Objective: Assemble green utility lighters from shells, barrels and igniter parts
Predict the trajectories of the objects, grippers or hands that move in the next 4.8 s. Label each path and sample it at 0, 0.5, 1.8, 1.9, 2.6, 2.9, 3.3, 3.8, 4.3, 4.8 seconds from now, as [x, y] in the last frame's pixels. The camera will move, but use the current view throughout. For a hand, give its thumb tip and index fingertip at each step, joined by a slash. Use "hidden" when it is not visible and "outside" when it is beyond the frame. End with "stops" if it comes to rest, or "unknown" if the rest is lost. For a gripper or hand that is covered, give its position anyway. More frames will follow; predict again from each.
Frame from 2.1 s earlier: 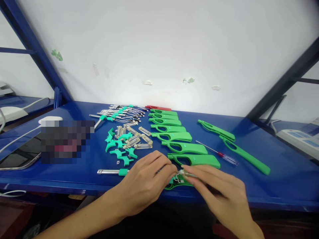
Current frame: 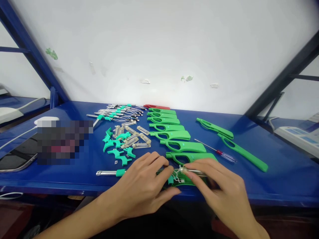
clear plastic gas tank: [191, 171] [187, 174] [185, 175] stops
left hand: [180, 188]/[175, 173] [175, 184]/[174, 175] [169, 186]/[173, 180] [169, 185]/[173, 179] [170, 185]/[174, 173] [169, 185]/[175, 169] [170, 184]/[172, 175] [170, 183]/[171, 175] [170, 183]/[176, 178] [170, 183]/[177, 179]
right hand: [189, 171]/[186, 170] [188, 176]/[182, 172] [188, 176]/[180, 172] [189, 177]/[179, 172] [190, 178]/[180, 171] [189, 177]/[179, 171] [190, 178]/[179, 172] [188, 178]/[179, 171] [189, 178]/[178, 170] [188, 176]/[186, 179]

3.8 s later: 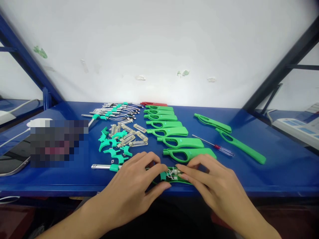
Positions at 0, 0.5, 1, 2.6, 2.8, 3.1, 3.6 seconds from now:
green lighter body with metal barrel: [164, 177] [166, 178] [166, 177] [157, 178] stops
green lighter shell half: [243, 147] [243, 147] [243, 147] hidden [179, 176] [172, 176] [173, 176]
left hand: [167, 180]/[168, 172] [167, 180]/[173, 175] [167, 180]/[174, 176] [137, 158]/[153, 150] [138, 164]/[152, 154] [140, 171]/[152, 167] [140, 170]/[151, 169]
right hand: [185, 174]/[176, 168] [186, 174]/[176, 167] [185, 172]/[184, 175] unknown

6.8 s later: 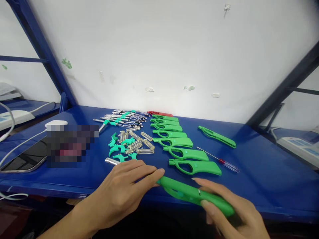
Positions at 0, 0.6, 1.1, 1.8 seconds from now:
green lighter body with metal barrel: [177, 191] [175, 194] [167, 194] [163, 184]
green lighter shell half: [195, 194] [193, 197] [184, 200] [177, 188]
left hand: [152, 180]/[165, 172] [168, 199]/[172, 178] [159, 193]/[165, 185] [158, 193]/[166, 174]

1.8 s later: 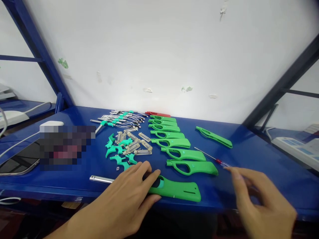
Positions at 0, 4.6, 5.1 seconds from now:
left hand: [156, 195]/[164, 175] [206, 152]/[204, 167] [209, 175]/[209, 181]

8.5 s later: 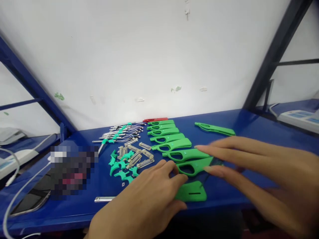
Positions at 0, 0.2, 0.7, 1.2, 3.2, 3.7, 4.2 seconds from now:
green lighter body with metal barrel: [177, 193] [179, 193] [177, 194] [177, 194] [159, 197] [159, 197] [169, 191]
green lighter shell half: [186, 192] [186, 191] [185, 191] [184, 191] [174, 194] [174, 194] [180, 191]
screwdriver with red and clear handle: [209, 169] [209, 173] [206, 175] [208, 174] [205, 172] [210, 170] [205, 169]
left hand: [182, 205]/[186, 188] [178, 203]/[186, 193] [179, 201]/[183, 194] [178, 202]/[185, 192] unknown
right hand: [216, 168]/[195, 154] [217, 167]/[194, 168] [221, 175]/[199, 174] [216, 167]/[197, 162] [206, 164]/[202, 160] [213, 163]/[206, 156] [209, 168]/[195, 158]

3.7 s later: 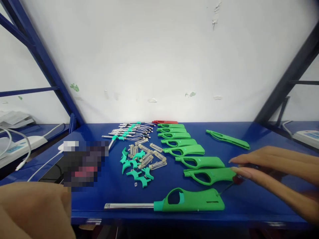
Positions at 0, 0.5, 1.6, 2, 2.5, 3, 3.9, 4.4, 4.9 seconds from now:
green lighter body with metal barrel: [177, 202] [188, 197] [181, 195] stops
green lighter shell half: [194, 200] [202, 198] [195, 195] stops
screwdriver with red and clear handle: [237, 180] [242, 180] [239, 180] [241, 181] [235, 180] [234, 175] [232, 175] [232, 175] [233, 173]
right hand: [241, 174]/[231, 165] [247, 178]/[228, 166] [253, 178]/[227, 165] [247, 176]/[226, 164] [228, 172]/[224, 177] [222, 174]/[225, 180] [235, 168]/[217, 159] [236, 166]/[216, 159] [215, 172]/[230, 175]

